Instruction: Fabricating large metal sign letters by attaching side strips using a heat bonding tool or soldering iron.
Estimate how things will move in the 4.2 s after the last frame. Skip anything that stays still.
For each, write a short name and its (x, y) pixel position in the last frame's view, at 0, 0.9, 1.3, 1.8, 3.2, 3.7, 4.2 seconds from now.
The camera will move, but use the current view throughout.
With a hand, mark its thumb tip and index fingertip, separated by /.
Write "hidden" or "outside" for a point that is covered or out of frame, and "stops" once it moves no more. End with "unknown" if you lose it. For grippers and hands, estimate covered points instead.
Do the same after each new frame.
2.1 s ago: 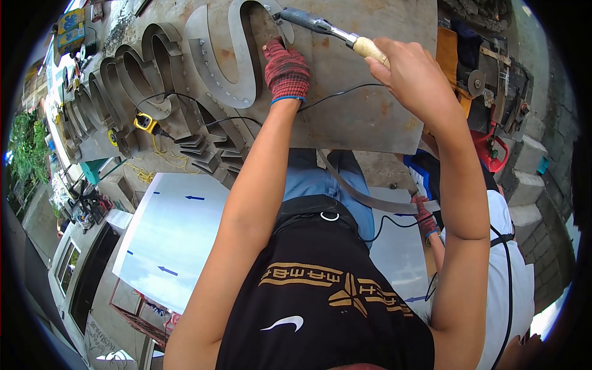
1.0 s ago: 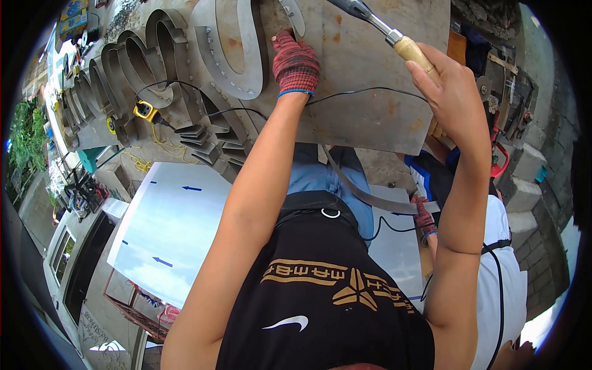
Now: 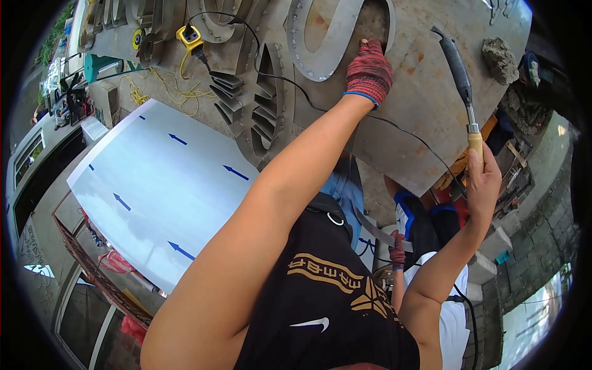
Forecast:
soldering iron with wooden handle: (468, 106) (445, 97) (445, 94) (450, 94) (440, 85) stops
long flexible metal side strip: (363, 220) (358, 206) (359, 215) (362, 221) (360, 207) stops
S-shaped metal letter: (342, 28) (333, 29) (337, 33) (343, 33) (330, 36) stops
right hand: (472, 149)/(474, 141) (454, 136)/(458, 127) (456, 134)/(460, 126) (460, 131)/(463, 123) (456, 122)/(458, 118) (462, 123)/(464, 122) (456, 124)/(461, 120)

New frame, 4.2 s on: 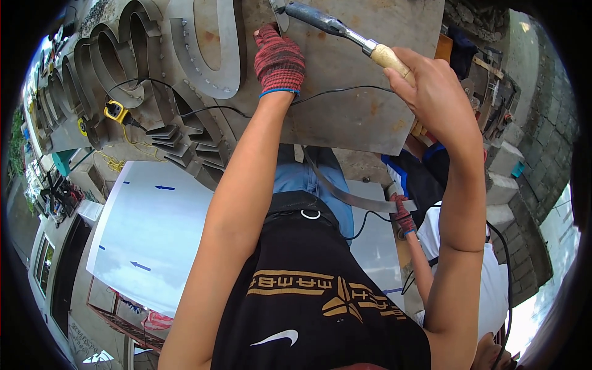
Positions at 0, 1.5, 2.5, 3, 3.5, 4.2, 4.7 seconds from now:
soldering iron with wooden handle: (352, 36) (358, 42) (354, 46) (448, 36) (436, 25) (422, 21) (421, 22)
right hand: (390, 71)/(397, 63) (387, 77)/(392, 69) (385, 80)/(391, 72) (446, 73)/(446, 67) (419, 48)/(422, 50) (403, 40)/(411, 45) (399, 40)/(419, 44)

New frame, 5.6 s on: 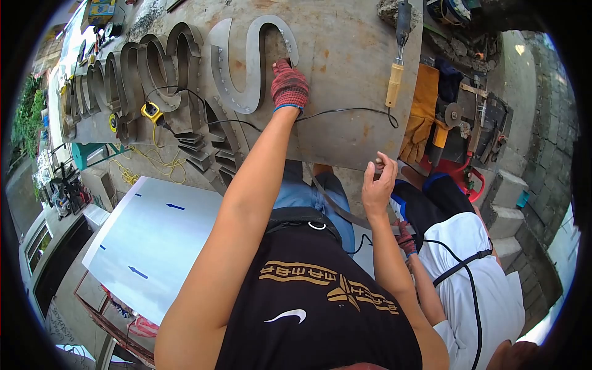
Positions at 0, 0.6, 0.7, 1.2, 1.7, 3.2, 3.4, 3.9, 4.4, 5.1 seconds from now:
long flexible metal side strip: (326, 199) (331, 197) (323, 192) (323, 161) (324, 156) (309, 180) (316, 179) (318, 168) (323, 167) (320, 161)
S-shaped metal letter: (253, 65) (257, 62) (239, 63) (256, 59) (258, 59) (253, 65) stops
left hand: (294, 69)/(286, 61) (293, 67)/(285, 60) (287, 70)/(279, 63) (291, 63)/(289, 59) (306, 86)/(294, 76) (231, 198)/(227, 188) (233, 197)/(229, 186) (234, 200)/(231, 192) (252, 184)/(250, 176) (234, 95)/(237, 85)
right hand: (370, 165)/(380, 154) (378, 177)/(386, 167) (376, 178)/(384, 167) (387, 191)/(396, 182) (390, 203)/(398, 194) (331, 242)/(334, 235) (334, 245)/(338, 237) (349, 239)/(355, 232) (376, 238)/(381, 230) (366, 238)/(373, 229)

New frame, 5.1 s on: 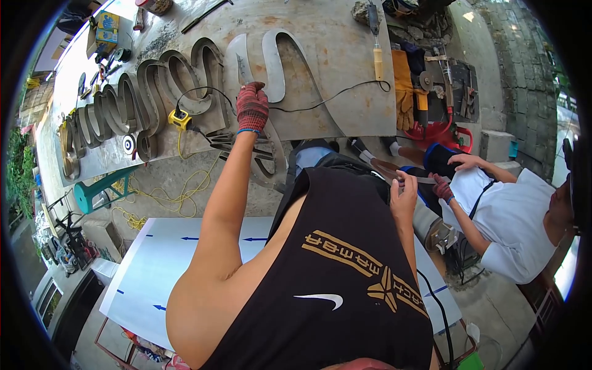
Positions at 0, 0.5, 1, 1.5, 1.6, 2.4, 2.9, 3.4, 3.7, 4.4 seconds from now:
long flexible metal side strip: (340, 132) (348, 136) (348, 136) (348, 136) (348, 136) (343, 132) (345, 147) stops
left hand: (260, 91)/(260, 84) (258, 92)/(258, 86) (281, 104)/(282, 97) (317, 128)/(320, 125) (316, 128)/(318, 127) (312, 103)/(306, 87) (341, 151)/(340, 149) (308, 183)/(305, 178) (277, 181)/(275, 175) (253, 200)/(251, 192)
right hand: (396, 181)/(398, 173) (391, 177)/(394, 168) (387, 176)/(390, 167) (388, 174)/(391, 166) (387, 174)/(391, 166) (397, 151)/(390, 149) (316, 123)/(294, 112) (371, 159)/(364, 147) (355, 182)/(350, 169) (342, 198)/(341, 185)

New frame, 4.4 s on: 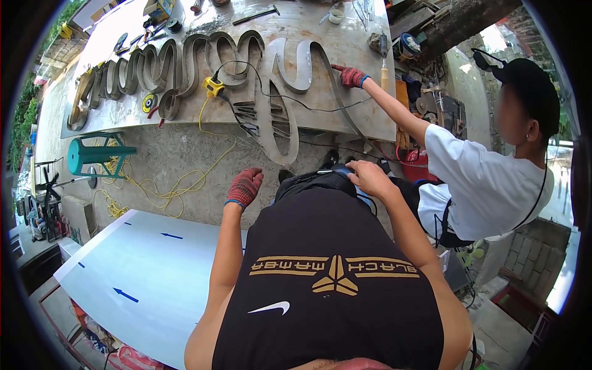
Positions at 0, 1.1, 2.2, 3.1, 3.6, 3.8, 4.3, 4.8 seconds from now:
left hand: (261, 175)/(259, 171) (258, 179)/(257, 176) (266, 183)/(265, 179) (274, 181)/(276, 174) (268, 186)/(268, 179) (264, 184)/(265, 177) unknown
right hand: (350, 176)/(350, 167) (348, 181)/(347, 172) (350, 185)/(351, 177) (364, 187)/(363, 178) (355, 186)/(354, 178) (354, 185)/(354, 176) (350, 184)/(349, 175) (348, 184)/(348, 175)

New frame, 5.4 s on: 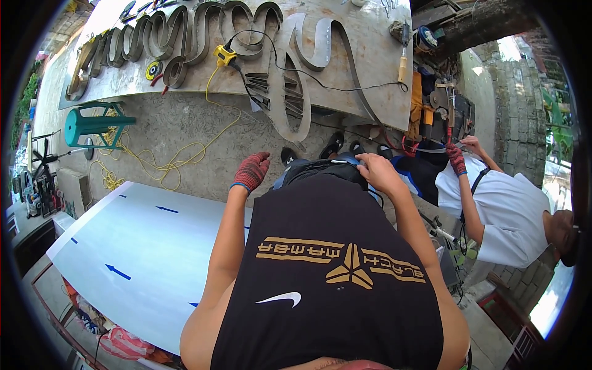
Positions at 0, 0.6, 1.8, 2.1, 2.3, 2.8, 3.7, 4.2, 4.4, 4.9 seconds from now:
long flexible metal side strip: (374, 116) (374, 116) (365, 105) (365, 107) (366, 106) (361, 99) (372, 105) (376, 104) (379, 103) (359, 68)
S-shaped metal letter: (323, 43) (323, 43) (323, 43) (323, 43) (321, 39) (320, 40) (316, 36) (320, 60) stops
left hand: (267, 161)/(267, 155) (271, 156)/(270, 149) (311, 88)/(308, 83) (331, 64)/(322, 54) (333, 58)/(323, 44) (336, 59)/(322, 46) (343, 41)/(344, 39) (337, 49)/(339, 45) stops
right hand: (360, 167)/(359, 158) (368, 160)/(367, 151) (360, 82)/(355, 76) (347, 74)/(348, 65) (347, 75)/(347, 64) (346, 76)/(347, 63) (347, 75)/(347, 59) (354, 73)/(350, 58) (357, 72)/(350, 58) (360, 69)/(352, 58)

